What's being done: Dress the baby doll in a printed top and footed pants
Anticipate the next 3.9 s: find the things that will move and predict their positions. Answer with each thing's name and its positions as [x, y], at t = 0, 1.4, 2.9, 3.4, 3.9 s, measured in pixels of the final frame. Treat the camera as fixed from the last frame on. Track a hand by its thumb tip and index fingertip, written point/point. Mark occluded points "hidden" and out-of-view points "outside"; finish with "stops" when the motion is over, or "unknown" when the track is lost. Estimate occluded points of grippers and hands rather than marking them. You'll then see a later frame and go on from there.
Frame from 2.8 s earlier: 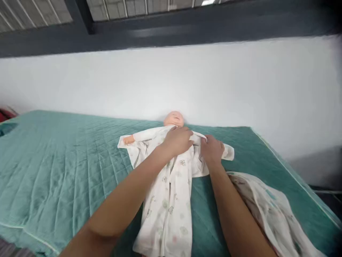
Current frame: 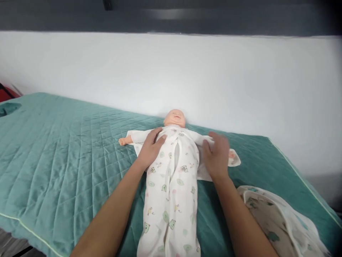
white baby pants with green and pink print: [171, 196] [169, 208] [168, 211] [171, 201] [172, 196]
left hand: [164, 136]/[164, 130] [168, 147]/[168, 152] [153, 168]/[153, 168] [160, 156]/[161, 157] [162, 157]/[162, 155]
right hand: [206, 142]/[207, 134] [180, 158]/[183, 153] [186, 190]/[189, 198] [187, 171]/[189, 177] [188, 169]/[189, 173]

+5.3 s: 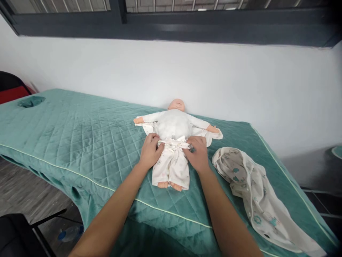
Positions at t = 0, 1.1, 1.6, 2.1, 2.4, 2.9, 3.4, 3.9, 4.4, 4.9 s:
white baby pants with green and pink print: [172, 163] [171, 164] [172, 158] [171, 157] [172, 161] [172, 163] [172, 160] [172, 162] [173, 164] [170, 186]
left hand: [162, 143]/[162, 143] [162, 141]/[160, 139] [164, 134]/[163, 131] [165, 135]/[163, 135] [164, 146]/[161, 150] [163, 148]/[161, 147] [162, 150]/[160, 155] [160, 155]/[160, 159] [167, 183]/[162, 165] [153, 191]/[146, 188]
right hand: [185, 146]/[185, 146] [182, 148]/[188, 153] [181, 148]/[185, 145] [181, 146]/[186, 144] [182, 146]/[188, 147] [182, 153]/[188, 158] [182, 150]/[186, 153] [178, 166]/[182, 169] [170, 179]/[180, 175] [176, 202]/[188, 199]

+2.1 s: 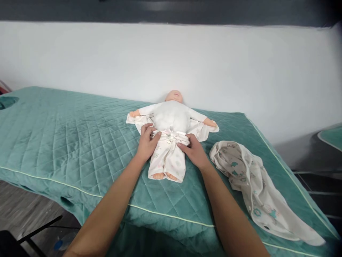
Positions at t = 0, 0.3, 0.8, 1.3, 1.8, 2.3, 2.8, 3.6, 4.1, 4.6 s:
white baby pants with green and pink print: [168, 154] [169, 158] [169, 160] [168, 157] [169, 159] [170, 161] [168, 185] hidden hidden [111, 164]
left hand: [159, 132]/[157, 132] [158, 144]/[156, 149] [157, 147]/[156, 146] [157, 148]/[155, 154] [155, 154]/[155, 159] [164, 184]/[158, 165] [149, 197]/[141, 194] unknown
right hand: [177, 143]/[182, 141] [178, 143]/[184, 143] [178, 150]/[185, 155] [179, 147]/[183, 149] [175, 165]/[180, 168] [167, 180]/[178, 174] [175, 209]/[187, 203] unknown

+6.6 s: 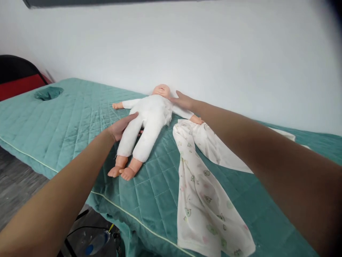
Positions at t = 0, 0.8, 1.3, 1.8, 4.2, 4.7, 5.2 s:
white baby pants with green and pink print: [206, 200] [204, 200] hidden hidden hidden outside outside
cream baby top: [222, 148] [262, 158] hidden hidden hidden outside outside
left hand: [139, 112]/[142, 125] [226, 175]/[230, 156] outside outside unknown

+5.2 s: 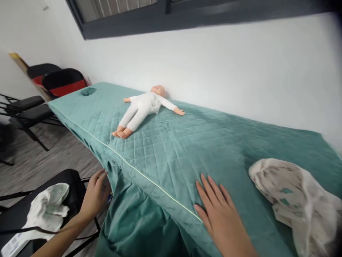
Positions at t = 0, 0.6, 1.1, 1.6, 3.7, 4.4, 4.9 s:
white baby top with teal print: [278, 187] [278, 187] [278, 187] [278, 187] [210, 152] [214, 155] [212, 157]
white footed pants with teal print: [311, 214] [311, 214] outside [326, 225] outside [316, 205] [339, 221]
left hand: [109, 184]/[109, 173] [187, 175]/[192, 162] [185, 186]/[194, 170] [205, 155]/[210, 154] [186, 129]/[197, 130] [189, 131]/[195, 131] [196, 153]/[187, 140]
right hand: [195, 204]/[194, 182] outside/[239, 230] outside [294, 211]/[309, 209] outside [320, 214]/outside [328, 250]/outside

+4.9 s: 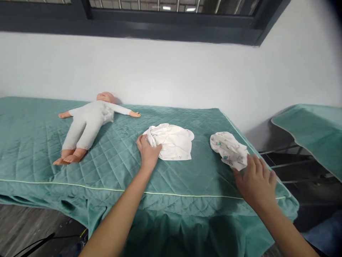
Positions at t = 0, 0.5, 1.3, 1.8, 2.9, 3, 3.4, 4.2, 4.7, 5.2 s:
white baby top with teal print: [170, 142] [152, 151] [168, 135] [169, 135] [165, 140] [165, 137] [166, 135] stops
left hand: [159, 144]/[149, 136] [147, 124]/[142, 121] [127, 103]/[121, 105] [127, 110]/[129, 112] [156, 128]/[148, 117] [157, 124]/[149, 114] [158, 122]/[151, 115] [160, 128]/[154, 123] [160, 145]/[160, 139] [126, 138]/[126, 137]
right hand: [232, 166]/[244, 153] [152, 123]/[151, 125] [207, 104]/[205, 106] unknown

